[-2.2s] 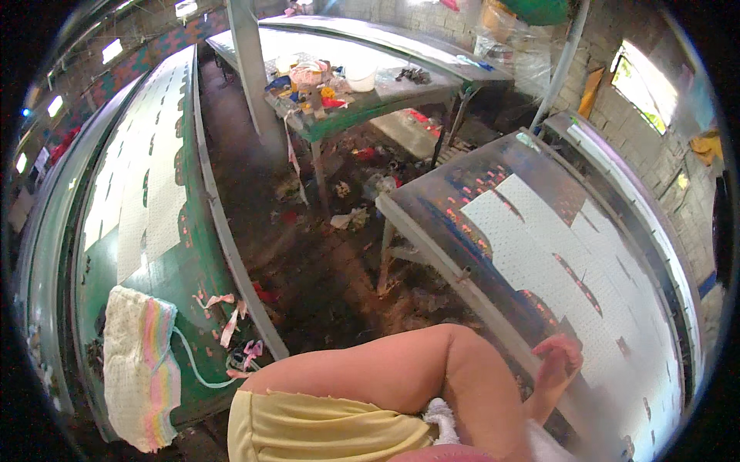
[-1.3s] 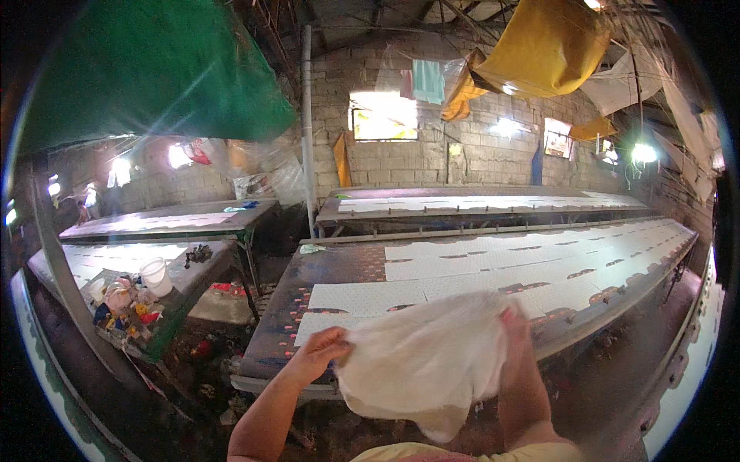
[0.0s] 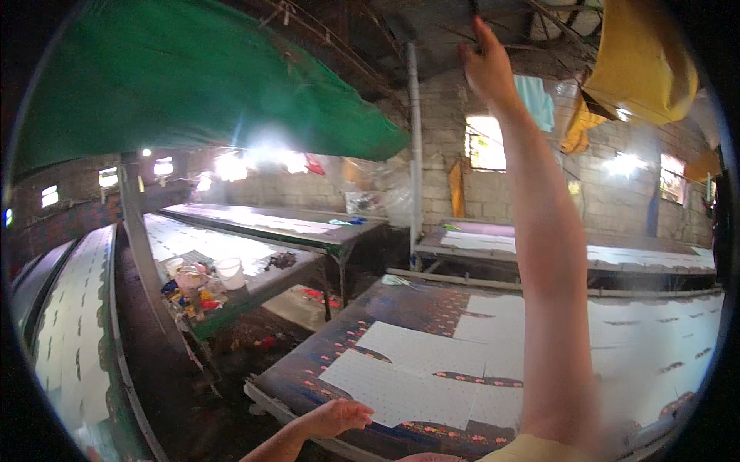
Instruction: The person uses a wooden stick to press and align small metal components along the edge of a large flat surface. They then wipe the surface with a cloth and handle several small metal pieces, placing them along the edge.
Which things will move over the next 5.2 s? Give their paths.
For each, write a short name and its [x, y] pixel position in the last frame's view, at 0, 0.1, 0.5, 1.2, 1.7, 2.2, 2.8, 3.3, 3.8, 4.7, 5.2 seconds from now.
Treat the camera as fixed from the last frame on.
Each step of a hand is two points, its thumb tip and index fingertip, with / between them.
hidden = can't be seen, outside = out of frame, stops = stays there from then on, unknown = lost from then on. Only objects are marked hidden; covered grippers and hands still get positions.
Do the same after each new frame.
left hand: [365, 420]/[372, 414] [356, 425]/[362, 419] [310, 456]/[317, 445] outside outside unknown
right hand: [461, 41]/[473, 18] [442, 72]/[455, 49] [366, 182]/[358, 165] outside outside unknown

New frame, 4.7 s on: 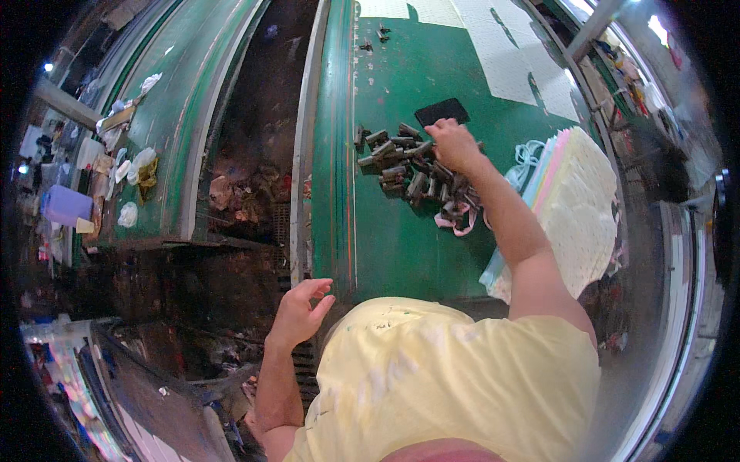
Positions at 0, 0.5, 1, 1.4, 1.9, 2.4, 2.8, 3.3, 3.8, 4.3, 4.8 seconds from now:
black smartphone: [442, 113] [440, 122] [482, 86] [287, 107] [183, 314] [149, 320] [130, 345] [131, 388] stops
left hand: [331, 300]/[328, 282] [327, 291]/[323, 276] [312, 296]/[306, 282] [240, 325]/[236, 312] [174, 351]/[170, 341] [144, 324]/[148, 317] [132, 351]/[135, 346] [137, 390]/[141, 389] [135, 386]/[141, 387] [139, 381]/[149, 388] [134, 370]/[140, 383]
right hand: [437, 151]/[428, 131] [461, 131]/[448, 108] [458, 83]/[468, 78] [301, 100]/[308, 98] [189, 300]/[184, 293] [154, 300]/[151, 301] [118, 290]/[124, 296] [114, 317]/[117, 319] [109, 353]/[109, 362] [120, 375]/[124, 385] [122, 369]/[126, 380]

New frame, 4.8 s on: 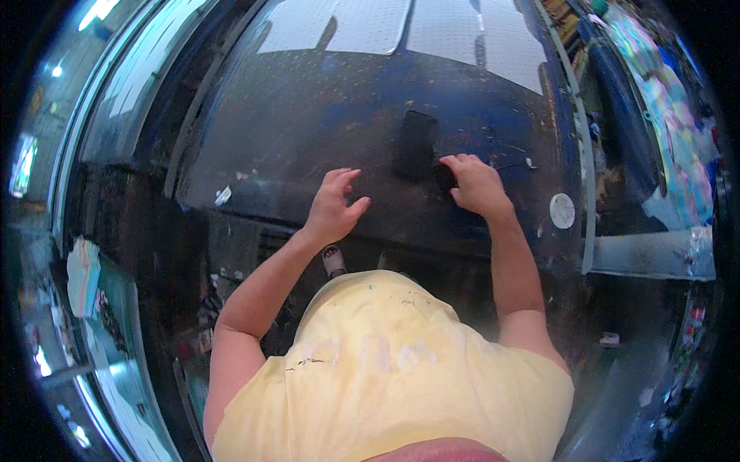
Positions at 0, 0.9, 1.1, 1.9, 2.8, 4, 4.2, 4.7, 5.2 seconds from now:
left hand: [363, 200]/[356, 172] [168, 292]/[159, 282] [165, 313]/[156, 305] [129, 308]/[116, 312] [125, 321]/[123, 337] [134, 331]/[130, 329] [135, 332]/[130, 333] [131, 333]/[128, 333] [131, 340]/[129, 342]
right hand: [457, 184]/[445, 160] [203, 246]/[189, 243] [187, 267]/[176, 268] [136, 237]/[132, 242] [137, 237]/[136, 239] [141, 246]/[139, 248] [142, 248]/[140, 250] [146, 256]/[146, 256] [148, 253]/[148, 253]

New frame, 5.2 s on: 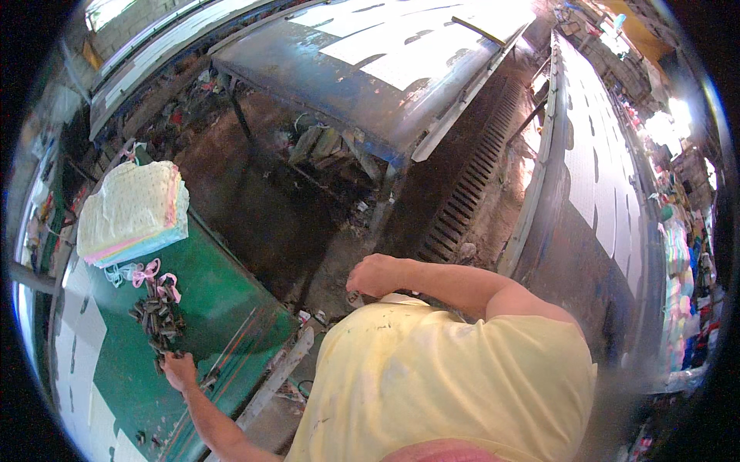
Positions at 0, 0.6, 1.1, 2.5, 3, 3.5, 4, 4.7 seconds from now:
large handful of metal pieces: [171, 359] [179, 395] [212, 416] [267, 414] [272, 397] [304, 305] [371, 171] [375, 161]
small handful of metal pieces: [169, 325] [169, 325] [169, 325] [175, 325] [236, 309] [352, 217] [442, 124] [435, 111]
left hand: [183, 357]/[174, 356] [167, 391]/[165, 394] [208, 424]/[199, 415] [272, 416]/[258, 411] [274, 402]/[261, 393] [300, 307]/[290, 294] [362, 174]/[358, 162] [373, 161]/[362, 154]
right hand: [363, 293]/[354, 290] [339, 289]/[327, 289] [249, 319]/[219, 314] [184, 336]/[169, 324] [231, 308]/[219, 306] [342, 229]/[318, 230] [432, 125]/[412, 122] [422, 112]/[403, 114]

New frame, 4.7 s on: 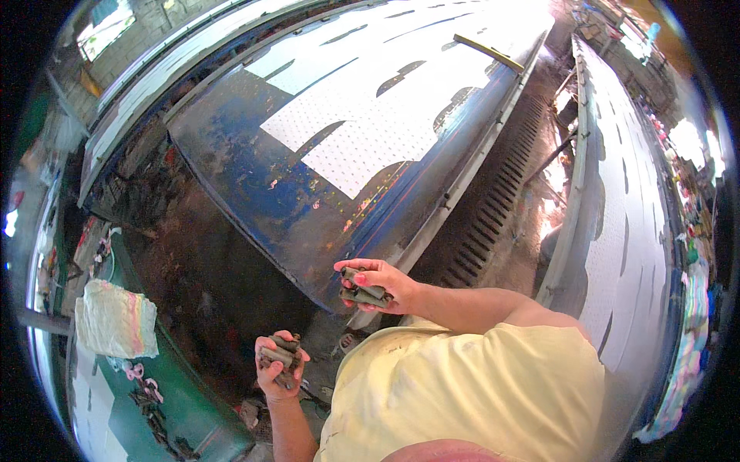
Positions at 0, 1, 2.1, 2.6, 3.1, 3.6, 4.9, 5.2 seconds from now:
large handful of metal pieces: [282, 359] [369, 261] [432, 177] [459, 137] [483, 110] [497, 89] [520, 55] [530, 51]
small handful of metal pieces: [364, 289] [455, 186] [489, 124] [504, 95] [519, 80] [526, 66] [514, 46] [510, 47]
left hand: [276, 364]/[271, 344] [368, 265]/[356, 247] [432, 178]/[419, 168] [458, 134]/[445, 128] [484, 109]/[472, 103] [500, 89]/[488, 83] [524, 56]/[514, 52] [534, 52]/[525, 48]
right hand: [354, 276]/[335, 266] [441, 178]/[421, 176] [472, 124]/[458, 128] [487, 98]/[472, 101] [506, 81]/[493, 83] [518, 65]/[507, 66] [508, 53]/[503, 44] [505, 59]/[498, 49]

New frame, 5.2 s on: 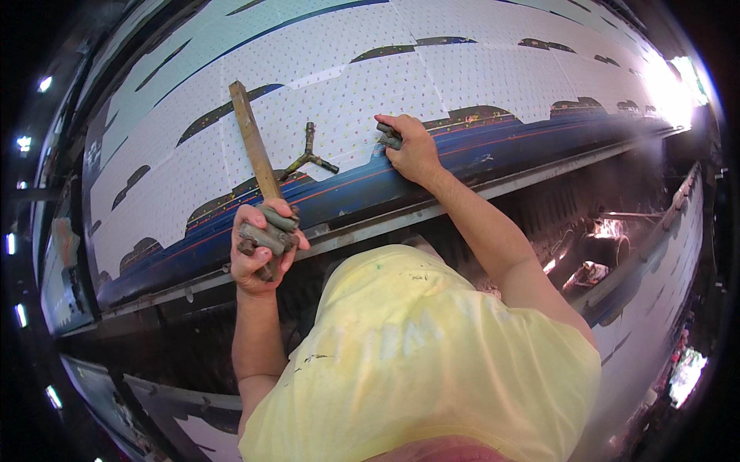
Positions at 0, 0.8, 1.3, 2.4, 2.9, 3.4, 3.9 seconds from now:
large handful of metal pieces: [269, 239] [389, 199] [536, 170] [609, 142] [621, 141] [619, 133] [644, 131]
small handful of metal pieces: [388, 133] [532, 122] [536, 108] [602, 110] hidden hidden hidden
cylindrical metal piece: hidden hidden hidden hidden [628, 113] [638, 111] [645, 109]
left hand: [263, 253]/[258, 220] [387, 214]/[387, 182] [539, 178]/[532, 155] [613, 147]/[604, 131] [623, 142]/[616, 130] [620, 132]/[615, 120] [644, 130]/[641, 120]
right hand: [391, 146]/[380, 118] [522, 127]/[531, 108] [533, 114]/[535, 97] [599, 111]/[601, 106] [612, 112]/[610, 111] [629, 115]/[629, 108] [633, 112]/[634, 107]

